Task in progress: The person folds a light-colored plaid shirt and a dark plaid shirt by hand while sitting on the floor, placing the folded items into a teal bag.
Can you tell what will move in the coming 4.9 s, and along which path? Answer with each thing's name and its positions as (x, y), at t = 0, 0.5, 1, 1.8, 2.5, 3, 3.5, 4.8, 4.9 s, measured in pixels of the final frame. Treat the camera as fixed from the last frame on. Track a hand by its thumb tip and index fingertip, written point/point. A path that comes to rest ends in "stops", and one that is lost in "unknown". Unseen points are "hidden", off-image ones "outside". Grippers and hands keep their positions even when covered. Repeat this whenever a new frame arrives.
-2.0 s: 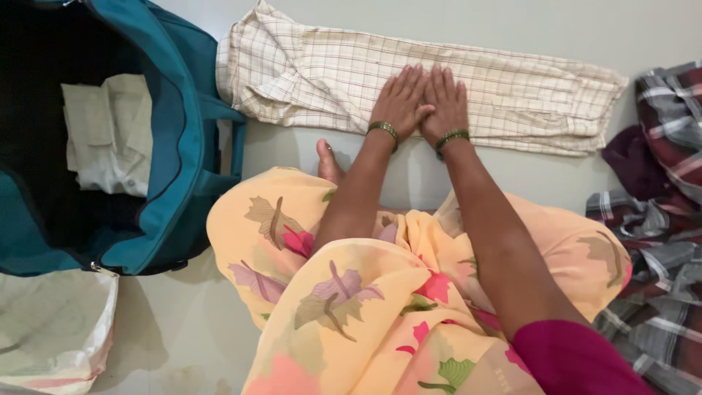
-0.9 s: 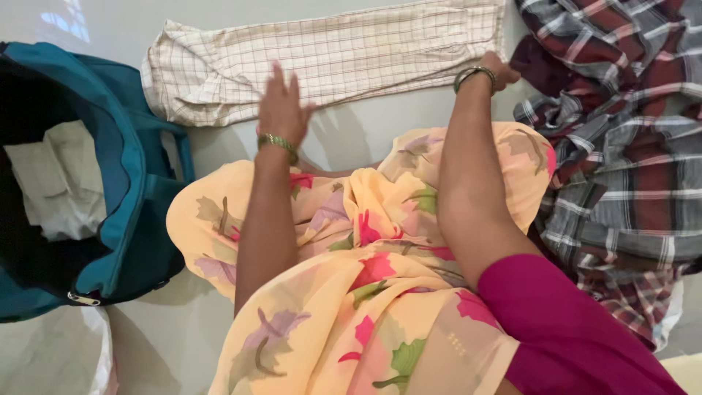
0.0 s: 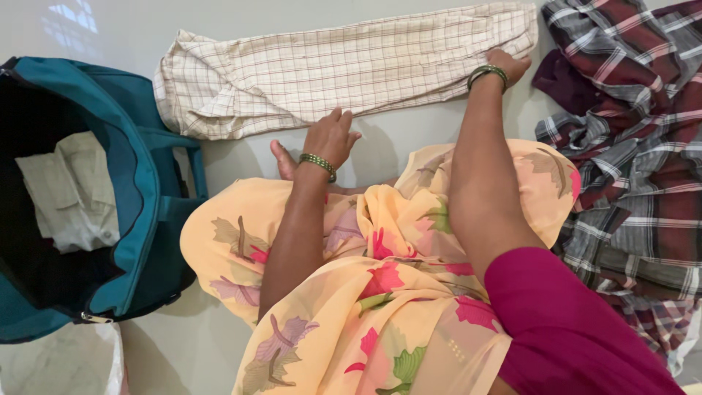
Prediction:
cream checked shirt: (346, 70) (301, 78) (299, 79) (300, 71) (293, 73) (293, 73) (290, 68) (283, 76) (282, 75)
left hand: (358, 135)/(348, 120) (355, 134)/(343, 123) (349, 122)/(335, 120) (344, 77)/(328, 70) (361, 81)/(347, 81) (360, 80)/(354, 80) (363, 73)/(353, 60) (337, 66)/(334, 66) (334, 64)/(327, 58)
right hand: (494, 52)/(523, 55) (377, 76)/(370, 53) (359, 99)/(343, 79) (416, 52)/(413, 33) (362, 72)/(364, 60) (376, 52)/(367, 45) (403, 42)/(396, 33) (363, 76)/(357, 71) (362, 68)/(353, 67)

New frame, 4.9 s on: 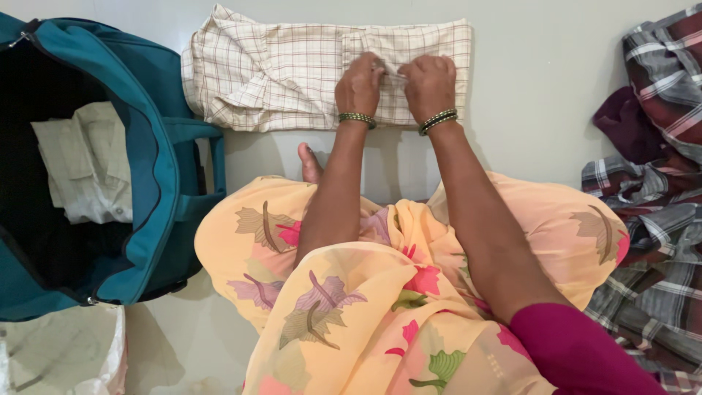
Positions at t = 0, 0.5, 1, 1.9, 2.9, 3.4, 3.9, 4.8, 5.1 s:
cream checked shirt: (327, 76) (329, 75) (329, 77) (332, 69) (378, 87) (385, 91) (381, 82) stops
left hand: (380, 68)/(374, 61) (375, 98)/(369, 91) (377, 98)/(372, 93) (356, 106)/(347, 99) (357, 108)/(350, 102) (275, 83)/(263, 80) (403, 130)/(404, 126) (396, 133)/(399, 130) (348, 77)/(347, 72)
right hand: (411, 78)/(401, 76) (400, 87)/(397, 67) (423, 80)/(405, 61) (459, 86)/(495, 69) (408, 140)/(423, 98) (422, 127)/(425, 98) (425, 107)/(425, 97) (426, 101)/(430, 87) (423, 99)/(427, 77)

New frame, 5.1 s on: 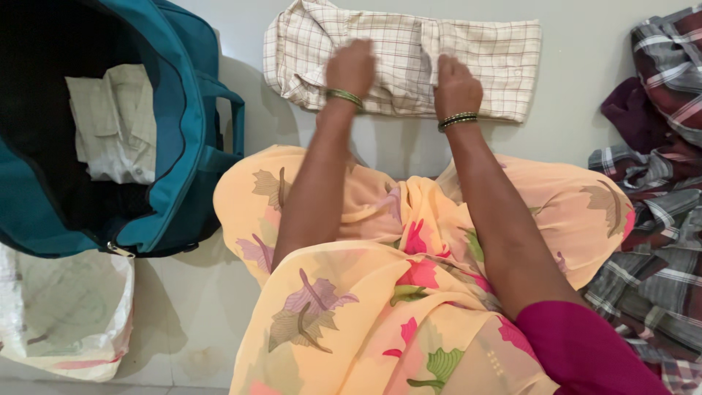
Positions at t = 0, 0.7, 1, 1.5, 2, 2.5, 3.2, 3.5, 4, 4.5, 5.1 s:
cream checked shirt: (401, 64) (401, 69) (397, 67) (407, 60) (492, 55) (479, 64) (425, 80) (425, 83) (430, 82) stops
left hand: (368, 56)/(368, 52) (270, 50)/(269, 66) (267, 53)/(268, 60) (292, 30)/(284, 34) (544, 31)/(543, 25) (440, 62)/(448, 43) (367, 80)/(359, 76) (371, 66)/(362, 59) (388, 54)/(386, 51) (401, 47)/(405, 40) (398, 38)/(396, 33)
right hand: (438, 79)/(442, 57) (443, 81)/(430, 65) (449, 71)/(436, 55) (463, 48)/(482, 21) (669, 43)/(664, 41) (494, 105)/(489, 104) (495, 83)/(499, 71) (486, 53)/(495, 30) (479, 41)/(493, 6) (445, 29)/(433, 28) (462, 27)/(446, 35)

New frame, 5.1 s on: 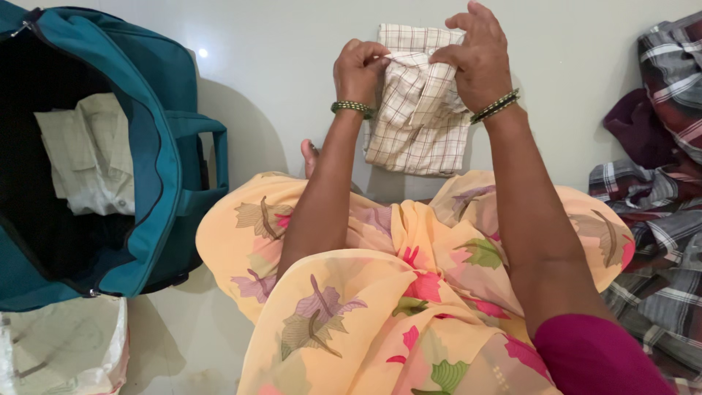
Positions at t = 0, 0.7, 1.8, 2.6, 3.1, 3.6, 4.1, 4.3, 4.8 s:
cream checked shirt: (420, 102) (424, 101) (424, 100) (425, 97) (426, 105) (434, 102) (424, 98) (427, 104) (430, 100)
left hand: (389, 61)/(387, 56) (399, 45)/(408, 60) (385, 72)/(377, 41) (379, 91)/(377, 78) (390, 97)/(387, 72) (390, 114)/(381, 108) (380, 79)/(370, 76) (390, 68)/(373, 64) (410, 67)/(400, 45)
right hand: (455, 53)/(438, 61) (448, 46)/(438, 36) (490, 53)/(502, 22) (500, 50)/(506, 39) (387, 63)/(384, 51) (406, 41)/(397, 40) (516, 76)/(520, 67) (490, 69)/(511, 64) (450, 76)/(467, 45)

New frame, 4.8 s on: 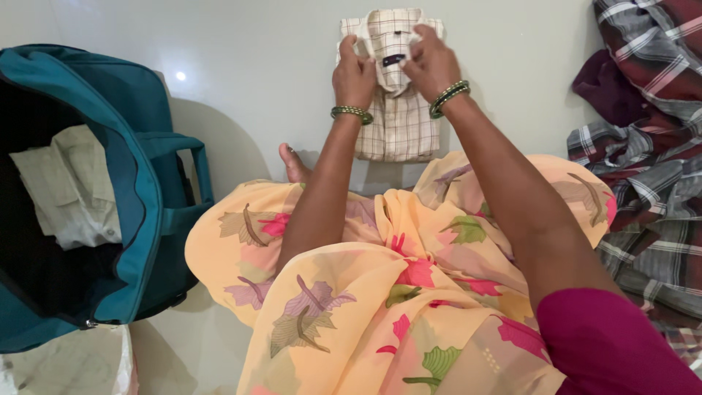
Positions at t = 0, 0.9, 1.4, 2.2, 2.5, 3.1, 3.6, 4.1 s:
cream checked shirt: (394, 88) (394, 86) (393, 86) (395, 82) (393, 87) (381, 90) (371, 90) (365, 105)
left hand: (369, 58)/(355, 38) (389, 76)/(383, 77) (389, 72)/(385, 72) (353, 53)/(350, 46) (349, 65)/(330, 60) (350, 104)/(353, 97) (354, 146)/(358, 127) (357, 149)/(359, 146)
right hand: (408, 61)/(420, 29) (454, 38)/(449, 20) (436, 47)/(445, 36) (442, 49)/(443, 40) (434, 55)/(441, 41) (424, 78)/(421, 69) (411, 130)/(401, 111) (388, 141)/(384, 131)

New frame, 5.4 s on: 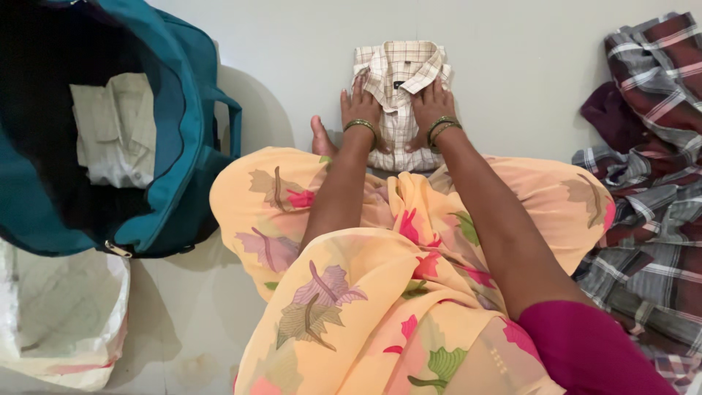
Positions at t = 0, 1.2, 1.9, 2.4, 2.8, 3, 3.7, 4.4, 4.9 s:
cream checked shirt: (400, 105) (385, 78) (390, 76) (394, 78) (389, 81) (393, 83) (397, 85) stops
left hand: (385, 155)/(374, 97) (382, 138)/(383, 138) (370, 124)/(358, 115) (361, 121)/(354, 113) (386, 129)/(388, 128) (385, 124)/(388, 121) (388, 114)/(389, 113) (398, 102)/(402, 81) (395, 92)/(400, 90)
right hand: (409, 152)/(415, 89) (410, 147)/(404, 138) (428, 117)/(445, 100) (440, 121)/(455, 106) (406, 123)/(400, 118) (417, 117)/(409, 112) (424, 116)/(413, 106) (415, 77)/(409, 73) (407, 77)/(401, 64)

